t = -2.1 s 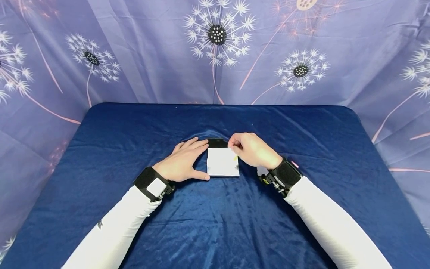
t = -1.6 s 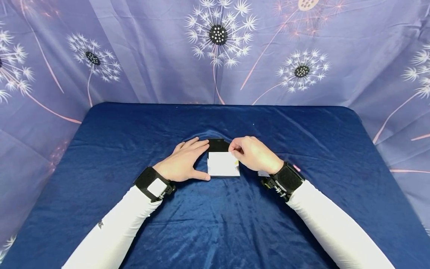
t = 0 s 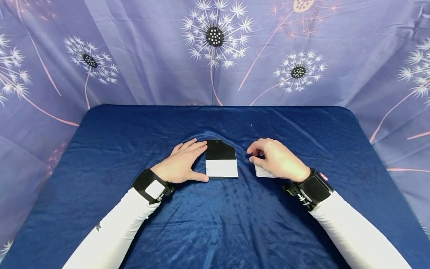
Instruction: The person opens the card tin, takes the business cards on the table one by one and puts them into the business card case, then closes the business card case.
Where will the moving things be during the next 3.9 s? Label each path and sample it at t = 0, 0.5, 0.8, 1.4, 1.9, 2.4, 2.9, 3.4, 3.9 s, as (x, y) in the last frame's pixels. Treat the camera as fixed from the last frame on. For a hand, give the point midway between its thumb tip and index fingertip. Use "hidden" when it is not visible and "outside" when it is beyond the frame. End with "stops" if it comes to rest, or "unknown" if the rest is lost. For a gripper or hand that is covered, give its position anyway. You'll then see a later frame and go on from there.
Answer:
white business card with red flowers: (266, 171) (266, 171) (272, 169) (274, 164) (277, 159) (276, 157) (272, 150) (262, 146) (253, 144)
right hand: (252, 157) (269, 161) (277, 168) (284, 167) (287, 159) (291, 151) (286, 146) (276, 141) (267, 138)

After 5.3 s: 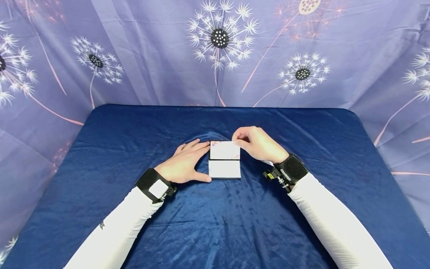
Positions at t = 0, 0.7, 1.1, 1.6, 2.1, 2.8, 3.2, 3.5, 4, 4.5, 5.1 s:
white business card with red flowers: (225, 150) (224, 157) (225, 159) (224, 162) (224, 166) stops
pale white business card: (268, 162) (268, 162) (268, 162) (268, 162) (268, 162) (268, 162) (268, 162) (268, 162) (268, 162) (278, 160) (278, 160)
right hand: (237, 143) (235, 147) (236, 150) (235, 153) (234, 158) (236, 157) (254, 152) (266, 151) (281, 155) (288, 163) (291, 157)

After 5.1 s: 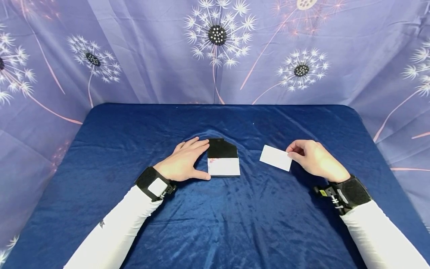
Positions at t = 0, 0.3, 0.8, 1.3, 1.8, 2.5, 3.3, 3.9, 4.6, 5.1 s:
pale white business card: (276, 158) (274, 156) (268, 151) (258, 145) (244, 143) (228, 146) (222, 150) (223, 154) (223, 159) (223, 163)
right hand: (290, 155) (288, 152) (282, 146) (272, 139) (259, 137) (243, 138) (235, 142) (234, 145) (234, 149) (234, 154)

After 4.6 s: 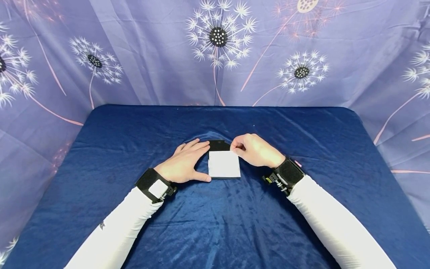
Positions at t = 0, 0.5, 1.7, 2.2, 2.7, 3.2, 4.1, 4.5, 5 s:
right hand: (235, 151) (235, 155) (235, 161) (235, 162) (241, 160) (242, 159) (243, 155) (243, 149) (239, 148)

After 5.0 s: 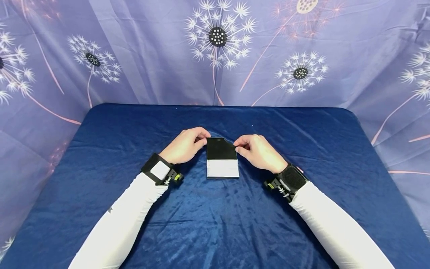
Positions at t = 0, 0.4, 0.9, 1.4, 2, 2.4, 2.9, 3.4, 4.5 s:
black business card case: (222, 158) (223, 160) (222, 162) (222, 168) (223, 167) (222, 167) (223, 168) (223, 168) (232, 165)
left hand: (211, 139) (211, 141) (210, 146) (211, 160) (213, 170) (214, 168) (214, 168) (215, 168) (224, 166)
right hand: (237, 148) (237, 148) (238, 151) (239, 157) (238, 161) (237, 162) (237, 164) (236, 169) (245, 165)

